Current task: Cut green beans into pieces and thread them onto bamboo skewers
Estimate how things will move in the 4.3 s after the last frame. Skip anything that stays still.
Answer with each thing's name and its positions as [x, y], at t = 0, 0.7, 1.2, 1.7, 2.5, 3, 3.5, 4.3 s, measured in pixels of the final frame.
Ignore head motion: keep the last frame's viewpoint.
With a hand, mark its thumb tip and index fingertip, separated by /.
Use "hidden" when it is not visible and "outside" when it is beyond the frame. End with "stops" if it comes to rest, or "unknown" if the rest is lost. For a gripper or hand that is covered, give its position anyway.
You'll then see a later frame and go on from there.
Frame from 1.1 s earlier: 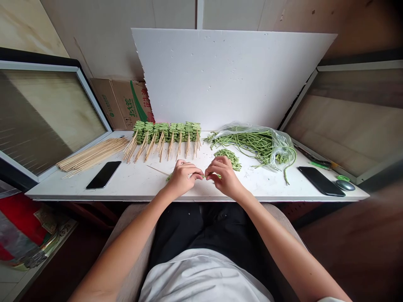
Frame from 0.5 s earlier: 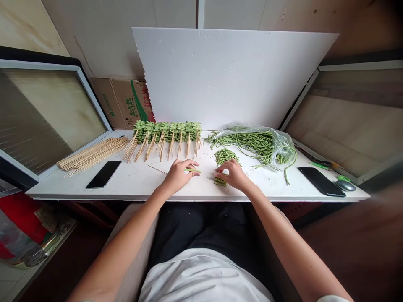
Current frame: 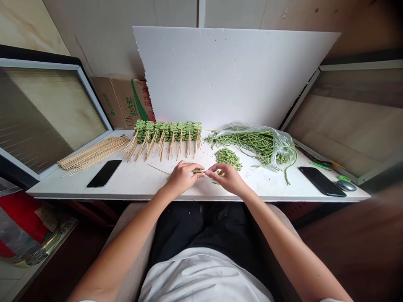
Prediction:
green bean piece: [198, 171] [201, 173] [200, 162] [204, 170] [209, 175] [230, 162] [237, 159] hidden
left hand: [203, 174]/[204, 170] [205, 173]/[204, 174] [206, 167]/[204, 168] [207, 172]/[208, 175] [209, 175]/[209, 181] [200, 170]/[200, 175] [202, 168]/[200, 166] [203, 170]/[202, 170]
right hand: [205, 171]/[206, 176] [207, 171]/[207, 174] [208, 169]/[208, 168] [212, 171]/[207, 171] [213, 171]/[208, 175] [222, 162]/[223, 165] [237, 155]/[236, 157] [219, 169]/[219, 170]

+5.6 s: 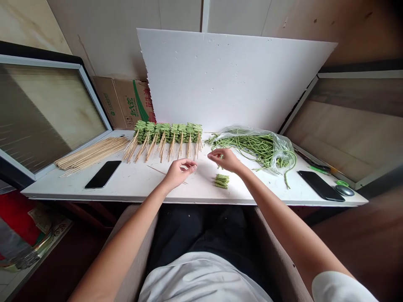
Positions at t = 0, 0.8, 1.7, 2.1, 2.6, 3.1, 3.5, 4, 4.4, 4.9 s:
bamboo skewer with green bean pieces: [165, 174] [173, 178] [208, 159] [210, 159] [211, 160] [210, 161] [213, 162] [212, 162] [214, 163] [218, 165]
green bean piece: [214, 155] [210, 166] [223, 161] [222, 161] [223, 162] [223, 162] [229, 165] [228, 164] [226, 165] [219, 167]
left hand: [199, 166]/[197, 165] [162, 173]/[163, 173] [184, 159]/[184, 160] [185, 160]/[185, 161] [185, 161]/[186, 162] [183, 160]/[186, 162] [184, 161]/[188, 164] [180, 160]/[188, 163] [182, 160]/[188, 165] [185, 161]/[191, 167]
right hand: [209, 156]/[208, 157] [213, 167]/[210, 171] [236, 157]/[230, 160] [235, 159]/[228, 161] [233, 160]/[230, 164] [232, 160]/[229, 162] [232, 163]/[231, 164] [230, 164]/[231, 165] [229, 162]/[229, 166] [220, 167]/[219, 169]

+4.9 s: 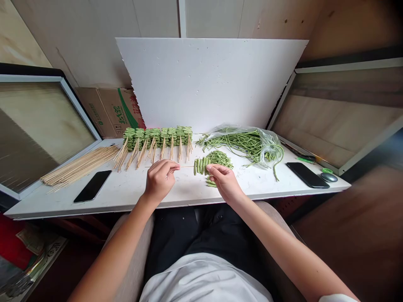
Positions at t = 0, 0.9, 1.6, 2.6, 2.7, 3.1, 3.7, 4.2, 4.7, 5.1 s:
bamboo skewer with green bean pieces: [197, 166] [190, 160] [194, 160] [194, 161] [193, 161] [195, 162] [200, 165] [193, 158] stops
green bean piece: hidden [212, 173] [210, 161] [209, 161] [209, 161] [217, 161] [211, 165] hidden hidden hidden
right hand: [207, 167]/[207, 169] [211, 173]/[212, 174] [223, 156]/[219, 158] [220, 157]/[215, 160] [219, 157]/[215, 160] [218, 158]/[216, 161] [212, 165]/[212, 167] [218, 161]/[215, 164] [213, 176]/[213, 178] [213, 177]/[213, 179]

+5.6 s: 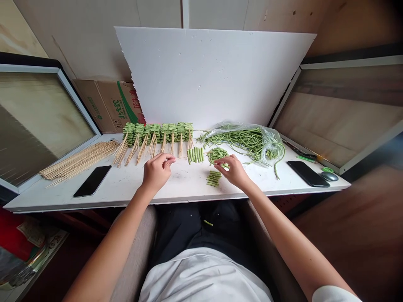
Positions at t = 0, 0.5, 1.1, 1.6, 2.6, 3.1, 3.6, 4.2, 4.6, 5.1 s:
bamboo skewer with green bean pieces: [192, 155] [191, 155] [189, 155] [187, 152] [197, 159] [196, 160] [196, 161] [201, 161] [193, 155] [197, 156]
green bean piece: [208, 223] [208, 223] [199, 222] [191, 222] [218, 160] [217, 161] [214, 163] [214, 159] hidden hidden
green bean piece: hidden hidden hidden hidden hidden hidden hidden hidden [215, 172] [222, 157]
left hand: [171, 159]/[174, 160] [170, 159]/[173, 160] [169, 158]/[172, 160] [165, 156]/[169, 157] [174, 160]/[177, 163] [173, 160]/[177, 163] [171, 161]/[177, 165] [176, 163]/[181, 166] [171, 159]/[174, 161] [174, 159]/[176, 162]
right hand: [214, 165]/[213, 164] [216, 172]/[214, 172] [205, 219]/[201, 220] [197, 224]/[197, 222] [221, 157]/[217, 160] [220, 158]/[215, 159] [216, 159]/[214, 160] [216, 160]/[213, 161] [218, 170]/[217, 171] [223, 156]/[222, 156]

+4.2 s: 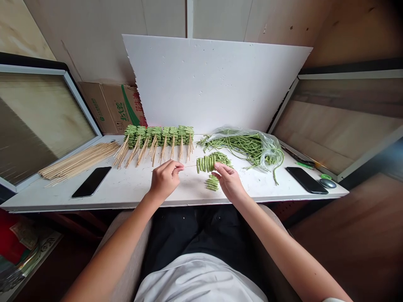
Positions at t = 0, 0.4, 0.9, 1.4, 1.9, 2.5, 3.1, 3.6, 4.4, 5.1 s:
bamboo skewer with green bean pieces: [201, 164] [194, 159] [198, 160] [200, 161] [199, 162] [200, 163] [199, 164] [200, 163] [196, 160] [198, 160]
green bean piece: hidden [215, 176] [222, 161] [223, 160] [219, 161] [216, 163] [215, 164] [215, 162] hidden hidden
green bean piece: hidden hidden hidden hidden hidden hidden hidden hidden [214, 176] [220, 161]
left hand: [177, 165]/[181, 169] [172, 162]/[175, 164] [175, 162]/[177, 165] [176, 162]/[179, 166] [175, 163]/[178, 166] [173, 164]/[178, 168] [172, 164]/[178, 169] [174, 163]/[180, 167] stops
right hand: [216, 164]/[213, 165] [218, 174]/[216, 175] [223, 160]/[222, 160] [225, 159]/[224, 160] [223, 160]/[220, 161] [220, 162]/[220, 163] [217, 164]/[218, 163] [216, 165]/[216, 163] [217, 174]/[216, 175] [222, 159]/[219, 160]

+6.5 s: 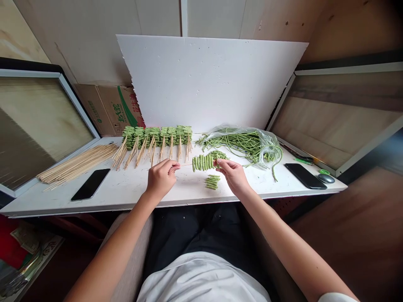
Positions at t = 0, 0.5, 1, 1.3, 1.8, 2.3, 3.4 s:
bamboo skewer with green bean pieces: [198, 163] [199, 164] [201, 165] [203, 167] [203, 166] [200, 163] [209, 169]
left hand: [174, 165]/[178, 168] [173, 166]/[179, 169] [176, 167]/[181, 171] [177, 168]/[183, 170] [177, 167]/[182, 170] [176, 166]/[180, 168] [183, 170]/[187, 173]
right hand: [218, 159]/[216, 163] [217, 162]/[216, 163] [218, 162]/[217, 163] [218, 161]/[217, 161] [219, 161]/[217, 161] [213, 166]/[216, 168] [205, 174]/[207, 171]

